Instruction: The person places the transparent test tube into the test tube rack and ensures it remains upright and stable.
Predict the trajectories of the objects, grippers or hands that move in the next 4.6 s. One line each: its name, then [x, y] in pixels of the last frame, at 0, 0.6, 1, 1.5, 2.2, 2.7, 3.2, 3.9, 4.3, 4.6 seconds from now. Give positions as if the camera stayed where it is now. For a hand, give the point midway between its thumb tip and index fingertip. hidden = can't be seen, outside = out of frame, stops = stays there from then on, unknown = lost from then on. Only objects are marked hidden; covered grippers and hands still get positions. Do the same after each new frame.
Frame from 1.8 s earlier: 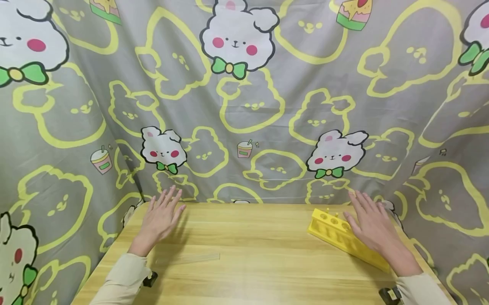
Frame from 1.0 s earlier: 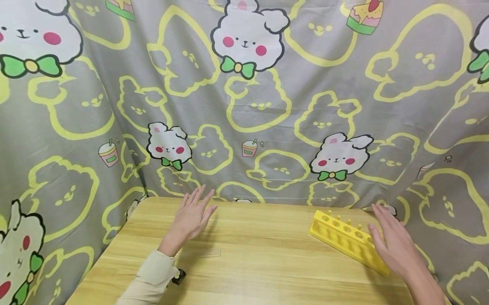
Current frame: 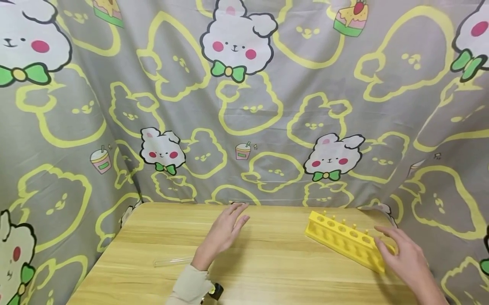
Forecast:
yellow test tube rack: [347, 241] [347, 241] [347, 241] [349, 241] [348, 241] [349, 243] [350, 244] [345, 243] [337, 240] [331, 238]
left hand: [248, 211] [277, 215] [294, 215] [308, 217] [324, 221] [332, 227] [332, 226] [327, 226] [320, 225] [314, 225]
right hand: [378, 234] [375, 242] [375, 245] [376, 247] [376, 249] [376, 250] [376, 249] [370, 247] [362, 243] [355, 241]

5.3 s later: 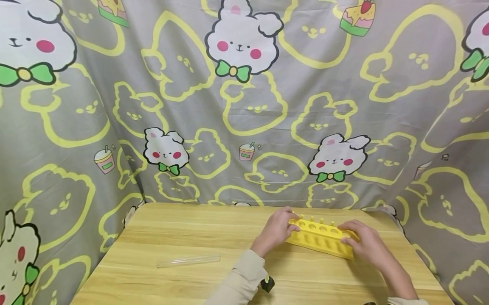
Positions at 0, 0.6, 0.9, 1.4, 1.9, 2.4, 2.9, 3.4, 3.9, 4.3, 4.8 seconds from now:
yellow test tube rack: [321, 237] [307, 236] [302, 235] [290, 234] [281, 234] [273, 234] [269, 234] stops
left hand: [301, 226] [289, 227] [284, 226] [272, 226] [262, 226] [254, 227] [249, 227] [247, 227] [232, 227] [221, 242] [209, 258]
right hand: [342, 236] [328, 234] [322, 232] [310, 230] [300, 229] [292, 229] [289, 231] stops

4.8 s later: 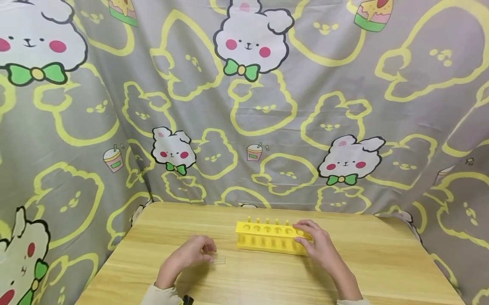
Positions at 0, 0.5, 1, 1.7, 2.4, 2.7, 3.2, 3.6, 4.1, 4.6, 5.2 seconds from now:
transparent test tube: [211, 262] [208, 262] [209, 260] [201, 248] [205, 241] [207, 233] [210, 224] [219, 216] [224, 211] [228, 208] [232, 206]
left hand: [214, 260] [207, 267] [207, 264] [212, 244] [215, 232] [215, 226] [217, 214] [222, 206] [227, 201] [232, 198] [238, 199]

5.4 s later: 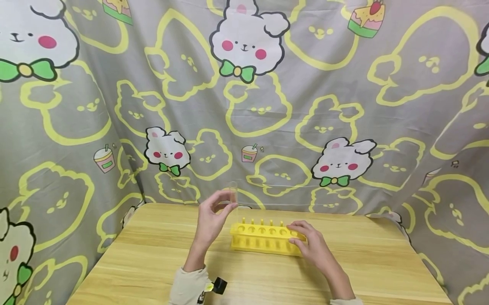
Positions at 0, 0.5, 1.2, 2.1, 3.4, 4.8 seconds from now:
transparent test tube: [234, 206] [238, 206] [247, 209] [252, 211] [259, 213] [262, 220]
left hand: [236, 201] [241, 202] [249, 203] [255, 205] [262, 208] [263, 213]

